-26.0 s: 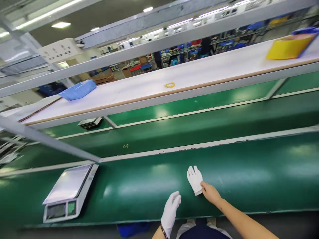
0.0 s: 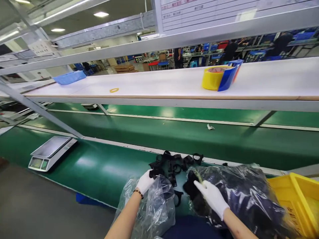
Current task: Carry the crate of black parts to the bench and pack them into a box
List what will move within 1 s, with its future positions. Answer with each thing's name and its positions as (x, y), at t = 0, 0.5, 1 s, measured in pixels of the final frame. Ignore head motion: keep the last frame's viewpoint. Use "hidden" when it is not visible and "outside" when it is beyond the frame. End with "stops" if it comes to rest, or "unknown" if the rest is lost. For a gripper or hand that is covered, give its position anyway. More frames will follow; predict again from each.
clear plastic bag: (149, 206) (143, 213) (135, 223)
plastic bag full of black parts: (237, 198) (226, 193) (218, 190)

